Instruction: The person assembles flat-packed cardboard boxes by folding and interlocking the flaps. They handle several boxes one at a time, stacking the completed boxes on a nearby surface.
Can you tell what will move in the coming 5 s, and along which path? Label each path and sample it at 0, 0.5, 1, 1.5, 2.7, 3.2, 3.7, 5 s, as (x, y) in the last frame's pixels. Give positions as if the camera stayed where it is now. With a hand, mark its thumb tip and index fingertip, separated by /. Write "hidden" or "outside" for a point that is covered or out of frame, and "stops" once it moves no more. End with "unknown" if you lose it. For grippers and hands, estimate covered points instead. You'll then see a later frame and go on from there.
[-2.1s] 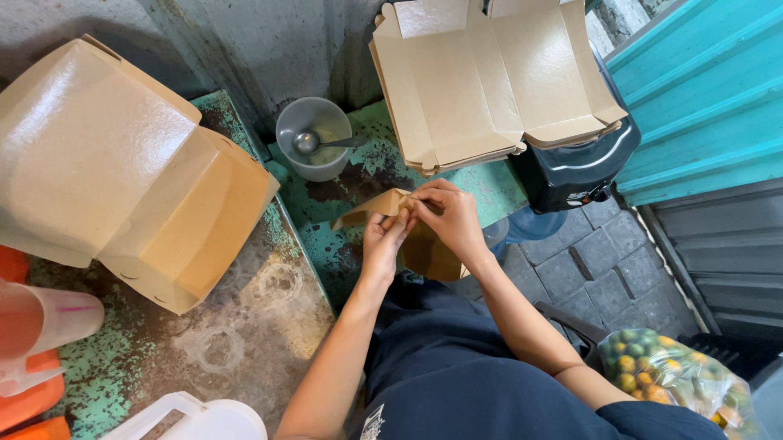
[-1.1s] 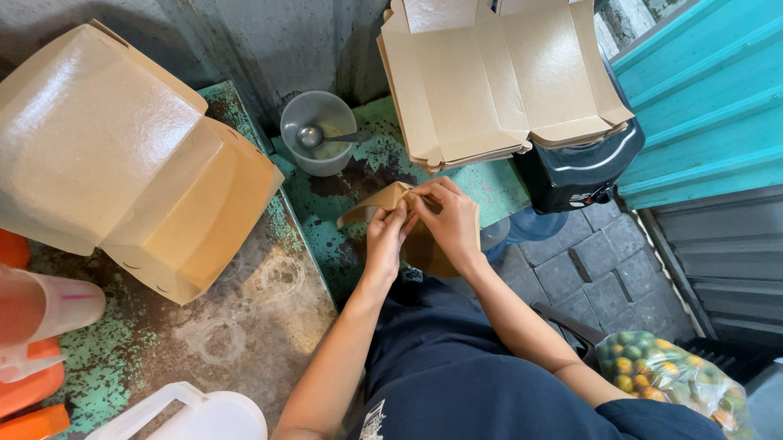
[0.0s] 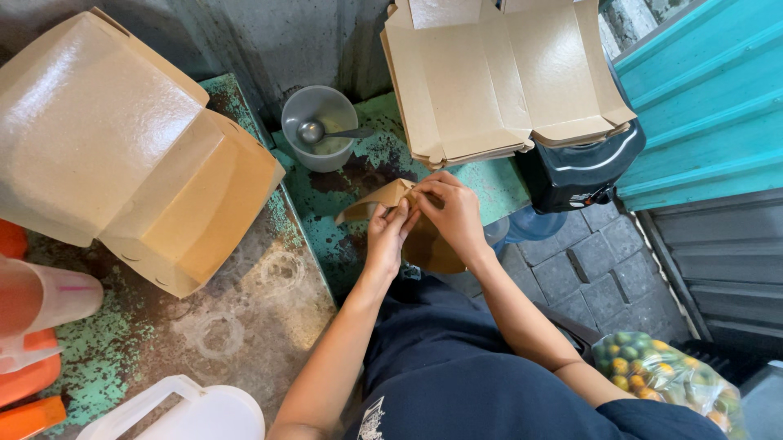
brown cardboard clamshell box: (414, 225) (417, 227) (417, 227) (416, 227) (420, 222) (426, 227) (433, 234) (420, 226)
left hand: (403, 202)/(406, 193) (390, 198)/(406, 196) (392, 197)/(406, 198) (390, 197)/(406, 196) (399, 194)/(412, 192) (398, 195)/(405, 195) (398, 194)/(406, 196) (384, 184)/(390, 208)
right hand: (419, 195)/(418, 186) (419, 196)/(417, 186) (420, 198)/(418, 188) (417, 200)/(414, 189) (422, 206)/(418, 193) (445, 232)/(437, 204) (554, 352)/(534, 319) (568, 355)/(563, 359)

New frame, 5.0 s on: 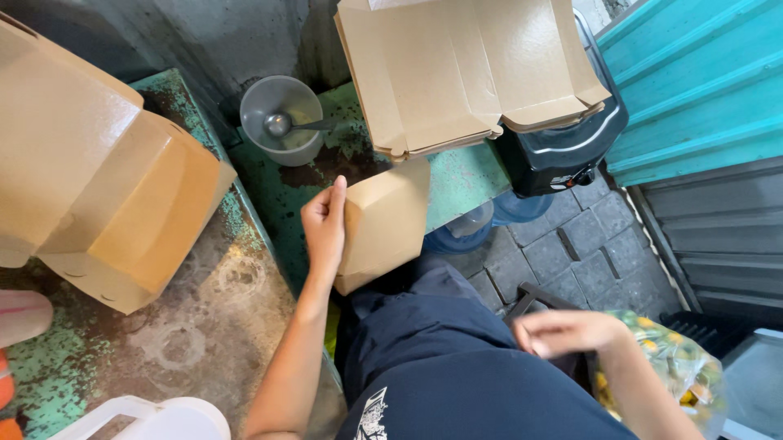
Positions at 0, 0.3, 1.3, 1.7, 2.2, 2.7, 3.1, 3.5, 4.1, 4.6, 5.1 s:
brown cardboard clamshell box: (382, 225) (391, 234) (404, 214) (402, 216) (401, 215) (409, 219) stops
left hand: (341, 183)/(350, 207) (331, 190)/(332, 216) (374, 201)/(374, 202) (375, 205)/(375, 203) (389, 226)/(390, 221) (398, 240)/(399, 237) (399, 237)/(404, 232) (402, 245)/(407, 241) (401, 247)/(404, 240) (398, 243)/(402, 235) (402, 231)/(407, 224)
right hand: (531, 354)/(527, 357) (474, 201)/(450, 193) (400, 217)/(404, 214) (393, 219)/(395, 214) (406, 235)/(409, 225) (408, 255)/(412, 250) (417, 262)/(422, 259) (417, 260)/(424, 261) (413, 258)/(420, 257) (411, 253)/(420, 252) (419, 254)/(427, 255)

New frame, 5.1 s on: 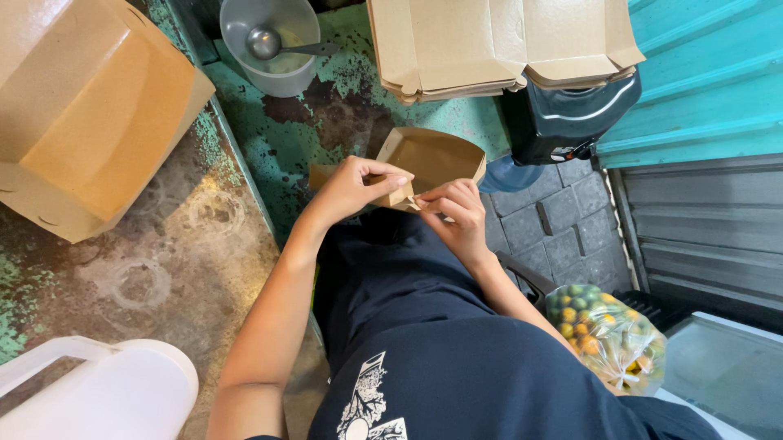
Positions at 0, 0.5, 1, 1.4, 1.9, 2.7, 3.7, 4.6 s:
left hand: (401, 182)/(407, 176) (401, 188)/(405, 178) (395, 201)/(404, 183) (396, 198)/(409, 155) (398, 194)/(411, 169) (387, 179)/(386, 170) (381, 181)/(381, 172) (379, 178)/(379, 171)
right hand: (418, 209)/(427, 210) (419, 205)/(426, 204) (415, 206)/(418, 201) (413, 200)/(413, 190) (412, 198)/(417, 191) (504, 346)/(508, 340) (502, 314)/(501, 299) (490, 319)/(484, 314)

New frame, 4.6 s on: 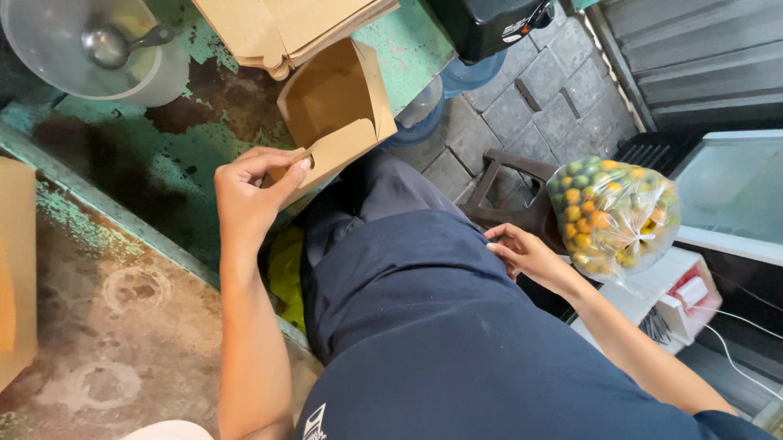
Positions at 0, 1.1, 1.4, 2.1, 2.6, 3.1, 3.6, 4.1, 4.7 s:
brown cardboard clamshell box: (333, 116) (326, 123) (328, 124) (328, 124) (327, 122) (332, 124) (336, 129) (328, 136) (279, 106)
left hand: (304, 165)/(302, 157) (307, 161)/(303, 151) (310, 161)/(306, 152) (311, 162)/(305, 151) (309, 161)/(304, 149) (320, 165)/(316, 151) (310, 156)/(306, 116) (319, 153)/(309, 121) (287, 135)/(265, 98)
right hand: (488, 247)/(482, 241) (556, 314)/(529, 275) (538, 300)/(515, 258) (506, 263)/(494, 252) (509, 253)/(479, 245) (433, 142)/(431, 131) (359, 170)/(352, 163) (364, 170)/(362, 167) (319, 159)/(312, 153)

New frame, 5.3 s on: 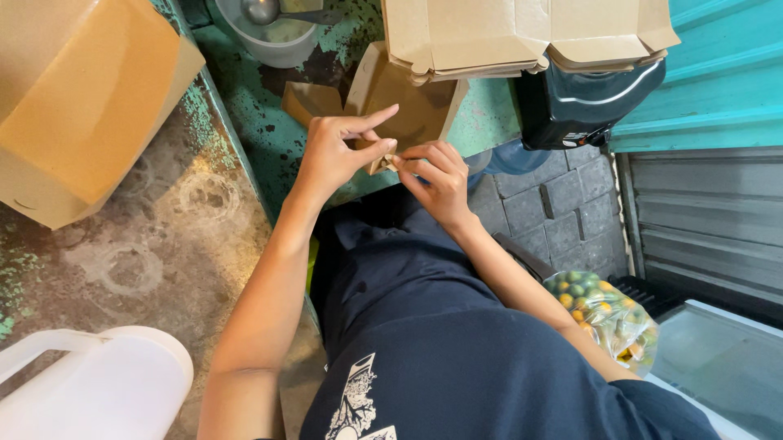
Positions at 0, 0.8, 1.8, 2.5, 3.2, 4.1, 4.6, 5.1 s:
brown cardboard clamshell box: (389, 110) (388, 112) (393, 120) (389, 122) (387, 162) outside outside outside
left hand: (394, 144)/(396, 102) (398, 148)/(398, 102) (395, 150)/(381, 86) (383, 144)/(372, 71) (285, 177)/(228, 91) outside outside outside
right hand: (397, 167)/(404, 166) (400, 164)/(401, 158) (403, 159)/(400, 156) (426, 156)/(421, 137) (485, 199)/(446, 134) (80, 208)/outside (151, 84)/(130, 88) (150, 87)/(134, 86)

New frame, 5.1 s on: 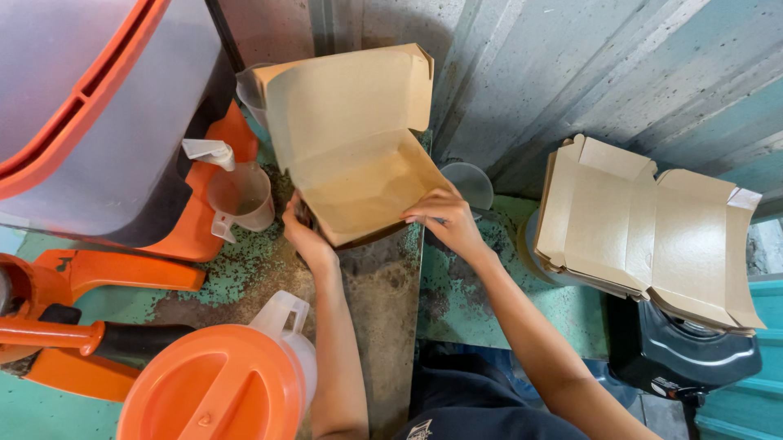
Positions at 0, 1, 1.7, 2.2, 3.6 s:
brown cardboard clamshell box: (355, 144) (355, 156) (348, 165) stops
left hand: (287, 209)/(301, 187) (312, 212)/(309, 195) (358, 237)/(324, 232) outside outside
right hand: (412, 219)/(407, 216) (417, 176)/(418, 142) (552, 248)/(545, 228) (650, 312)/(648, 296) (625, 228)/(625, 206)

